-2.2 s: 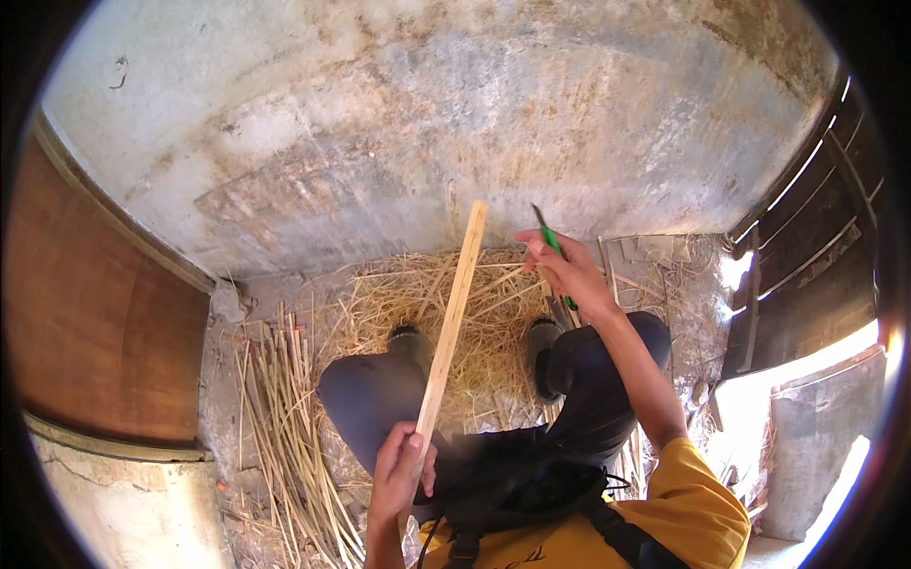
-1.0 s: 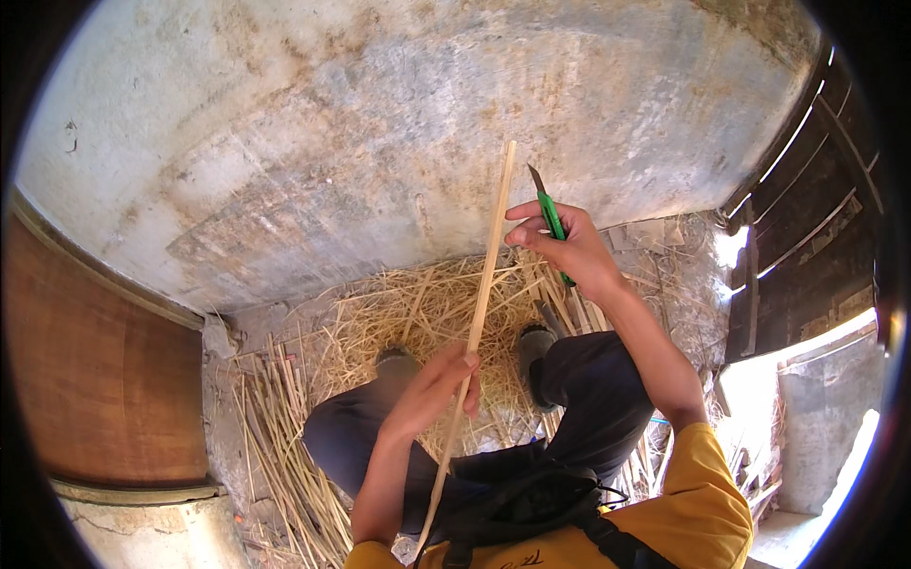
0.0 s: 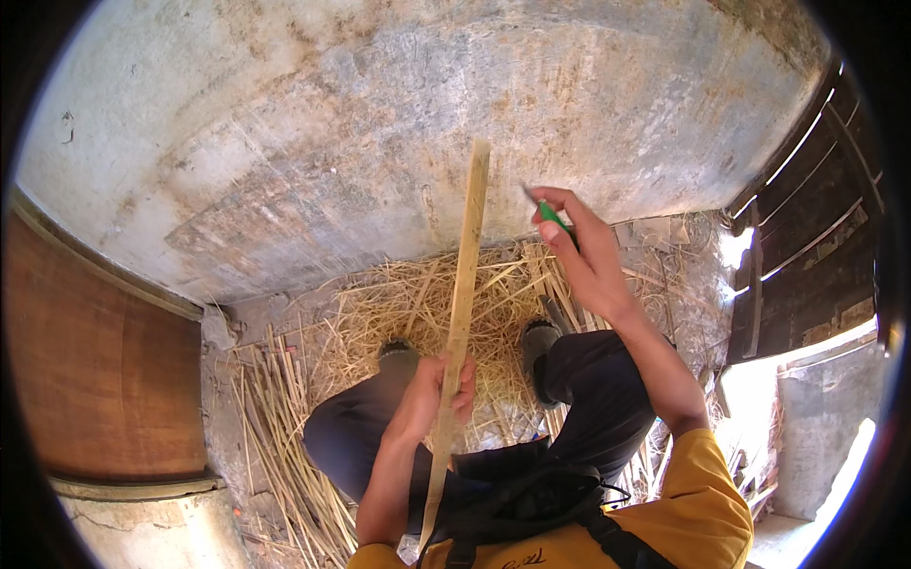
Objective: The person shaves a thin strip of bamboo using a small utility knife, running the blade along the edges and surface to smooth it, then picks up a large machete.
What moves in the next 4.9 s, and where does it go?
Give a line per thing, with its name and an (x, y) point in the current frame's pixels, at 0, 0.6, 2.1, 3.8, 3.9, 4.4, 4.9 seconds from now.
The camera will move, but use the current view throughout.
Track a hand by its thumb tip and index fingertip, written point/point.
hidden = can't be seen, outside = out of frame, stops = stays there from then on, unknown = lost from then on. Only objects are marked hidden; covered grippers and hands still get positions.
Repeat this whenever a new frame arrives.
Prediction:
green utility knife: (555, 222) (487, 320) (488, 319) (523, 266) (516, 281) (490, 323) (481, 328)
right hand: (534, 231)/(536, 200) (478, 334)/(479, 310) (474, 331)/(478, 309) (509, 273)/(516, 254) (502, 288)/(510, 262) (473, 339)/(476, 310) (468, 343)/(470, 317)

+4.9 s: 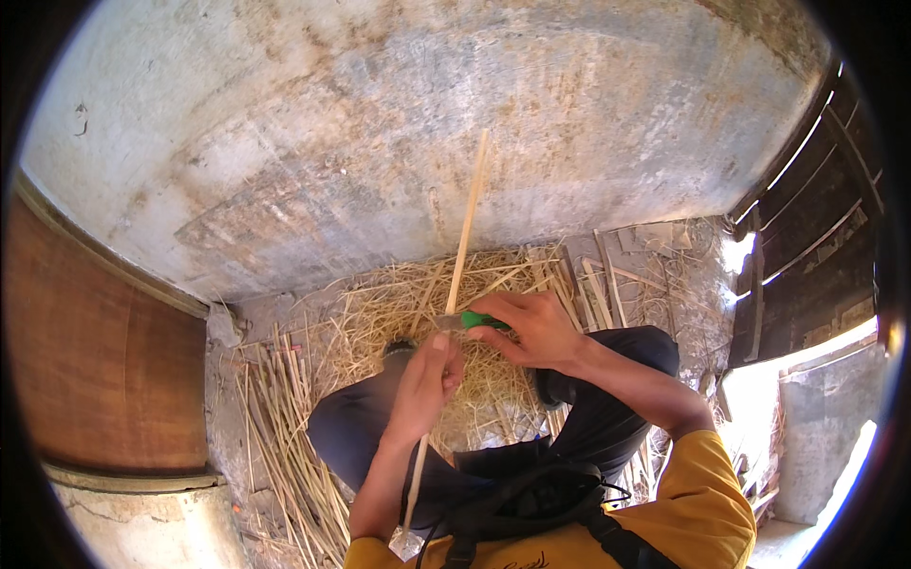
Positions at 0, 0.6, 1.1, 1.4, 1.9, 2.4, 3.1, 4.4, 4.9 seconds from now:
thin bamboo strip: (447, 330) (451, 344) (441, 333) (440, 338) (444, 373) (482, 402) (441, 373) (441, 384) (453, 405)
green utility knife: (485, 321) (509, 285) (482, 336) (483, 334) (495, 295) (550, 204) (484, 334) (491, 296) (558, 200)
left hand: (442, 334)/(454, 366) (446, 355)/(454, 382) (435, 352)/(451, 377) (436, 357)/(449, 383) (443, 386)/(450, 412) (457, 439)/(460, 457) (446, 388)/(446, 406) (443, 405)/(447, 426) (450, 447)/(454, 459)
right hand: (472, 335)/(475, 311) (495, 293)/(501, 272) (468, 350)/(472, 328) (470, 346)/(472, 325) (485, 305)/(487, 286) (537, 209)/(545, 213) (472, 348)/(473, 325) (477, 308)/(482, 289) (545, 197)/(545, 206)

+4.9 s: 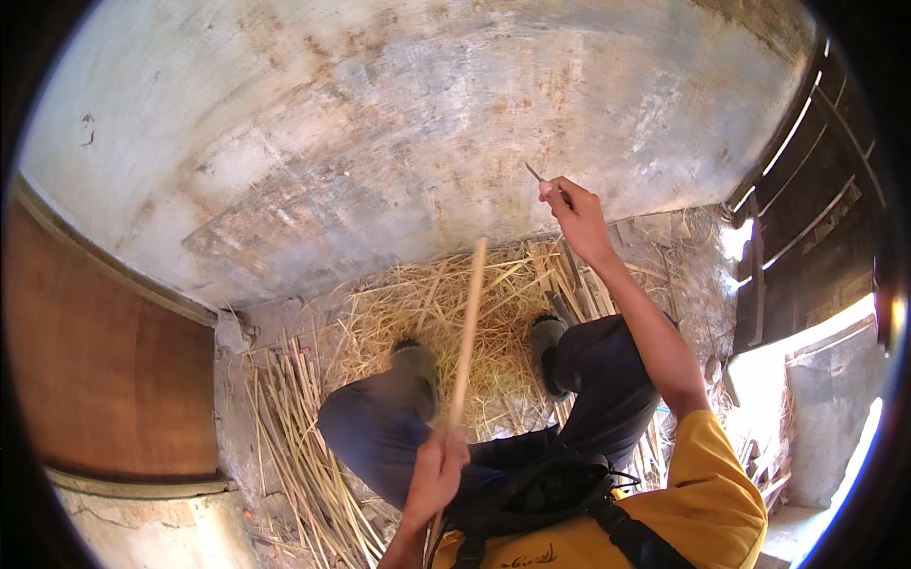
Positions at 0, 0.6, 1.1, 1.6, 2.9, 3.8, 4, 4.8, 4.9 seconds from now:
thin bamboo strip: (460, 391) (446, 368) (443, 354) (441, 357) (444, 372) (446, 387) (441, 376) (474, 345) (481, 334)
green utility knife: (552, 191) (495, 291) (484, 328) (486, 333) (488, 300) (529, 230) (520, 250) (538, 258) (544, 253)
left hand: (458, 432)/(462, 446) (434, 385)/(464, 410) (432, 372)/(462, 390) (437, 374)/(457, 391) (443, 401)/(455, 420) (445, 423)/(448, 436) (451, 407)/(446, 414) (475, 403)/(457, 383) (470, 416)/(451, 390)
right hand: (539, 189)/(540, 198) (480, 307)/(483, 281) (472, 348)/(466, 332) (471, 356)/(470, 346) (479, 317)/(484, 310) (517, 231)/(523, 222) (506, 254)/(516, 233) (499, 265)/(503, 257) (507, 255)/(513, 249)

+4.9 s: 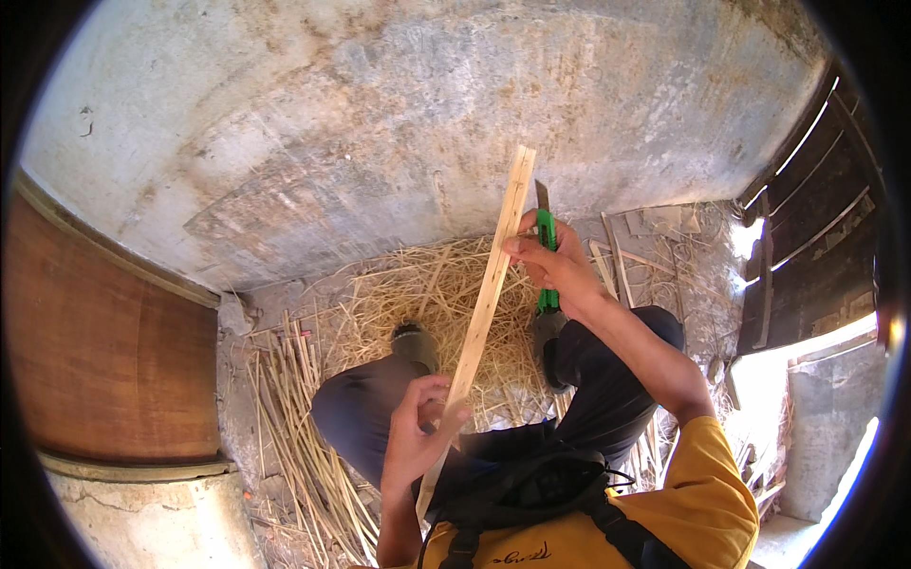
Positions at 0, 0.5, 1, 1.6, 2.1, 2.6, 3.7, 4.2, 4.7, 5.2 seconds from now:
thin bamboo strip: (478, 327) (525, 278) (503, 256) (567, 251) (561, 236) (551, 217) (435, 183) (455, 184) (450, 187) (461, 187)
green utility knife: (547, 245) (600, 202) (569, 224) (632, 186) (619, 188) (603, 198) (513, 266) (497, 287) (491, 289) (505, 255)
left hand: (465, 410)/(447, 382) (453, 453)/(451, 444) (465, 414)/(469, 407) (466, 436)/(471, 427) (465, 403)/(469, 424) (486, 401)/(477, 394) (434, 305)/(457, 341) (446, 317)/(463, 348) (446, 320)/(463, 331) (464, 329)/(459, 332)
right hand: (508, 246)/(514, 239) (572, 178)/(573, 170) (535, 206)/(536, 189) (614, 145)/(610, 139) (608, 144)/(599, 128) (583, 160)/(576, 138) (492, 283)/(502, 247) (482, 311)/(483, 278) (474, 313)/(477, 282) (481, 282)/(486, 251)

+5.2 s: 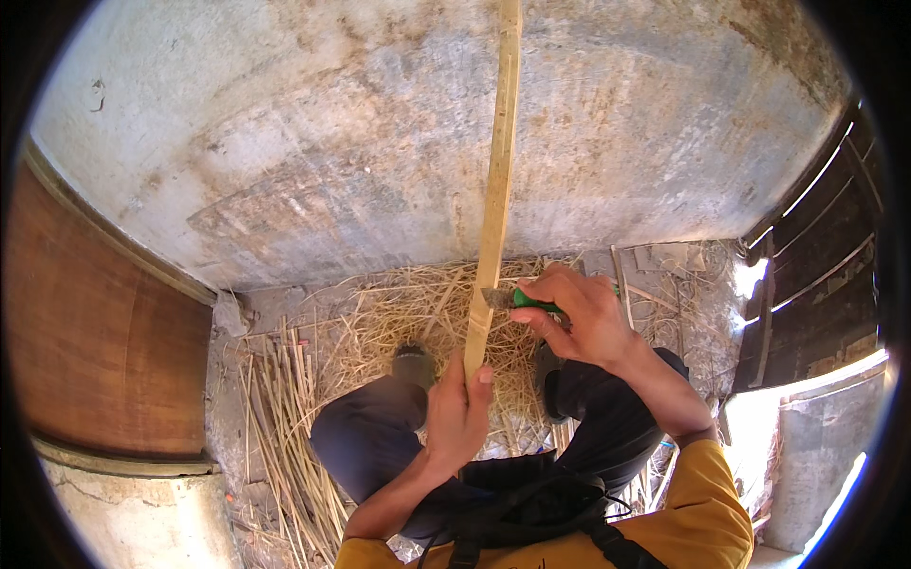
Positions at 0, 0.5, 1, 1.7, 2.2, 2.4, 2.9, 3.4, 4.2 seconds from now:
thin bamboo strip: (494, 220) (496, 219) (490, 219) (484, 214) (482, 209) (479, 213) (472, 218) (469, 228) (491, 285)
green utility knife: (538, 299) (529, 323) (525, 323) (524, 314) (523, 311) (523, 312) (522, 311) (519, 315) (566, 220)
left hand: (486, 368)/(478, 368) (476, 362)/(489, 381) (478, 364)/(487, 370) (475, 363)/(480, 378) (473, 365)/(476, 379) (471, 368)/(472, 380) (465, 395)/(465, 406) (455, 423)/(453, 431) (453, 475)/(449, 481)
right hand: (511, 323)/(520, 293) (506, 347)/(514, 315) (503, 346)/(514, 315) (502, 334)/(511, 307) (499, 331)/(510, 306) (499, 331)/(508, 304) (497, 331)/(507, 304) (494, 334)/(505, 309) (540, 229)/(557, 217)

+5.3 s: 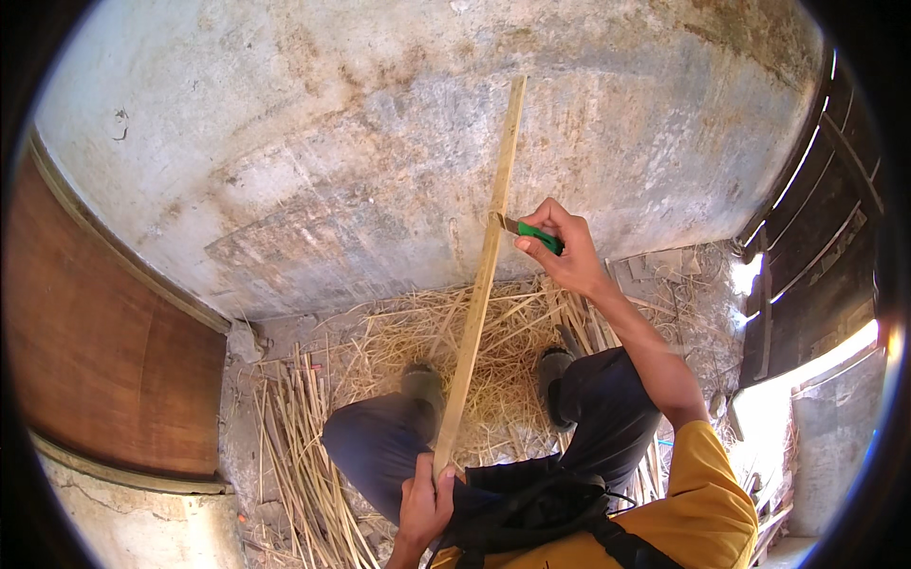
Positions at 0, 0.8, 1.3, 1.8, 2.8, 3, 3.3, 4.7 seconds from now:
thin bamboo strip: (481, 292) (506, 320) (430, 283) (440, 262) (443, 261) (438, 260) (440, 258) (484, 290)
green utility knife: (537, 235) (617, 159) (570, 202) (496, 358) (494, 362) (491, 360) (490, 353) (538, 225)
left hand: (449, 469)/(441, 465) (445, 479)/(433, 480) (423, 450)/(432, 469) (446, 423)/(452, 436) (459, 418)/(446, 423) (457, 416)/(446, 422) (454, 415)/(447, 426) (461, 459)/(452, 469)
right hand: (515, 242)/(528, 231) (591, 160)/(594, 167) (555, 216)/(568, 204) (484, 382)/(480, 350) (477, 389)/(483, 359) (473, 385)/(481, 358) (472, 376)/(480, 350) (518, 231)/(534, 224)

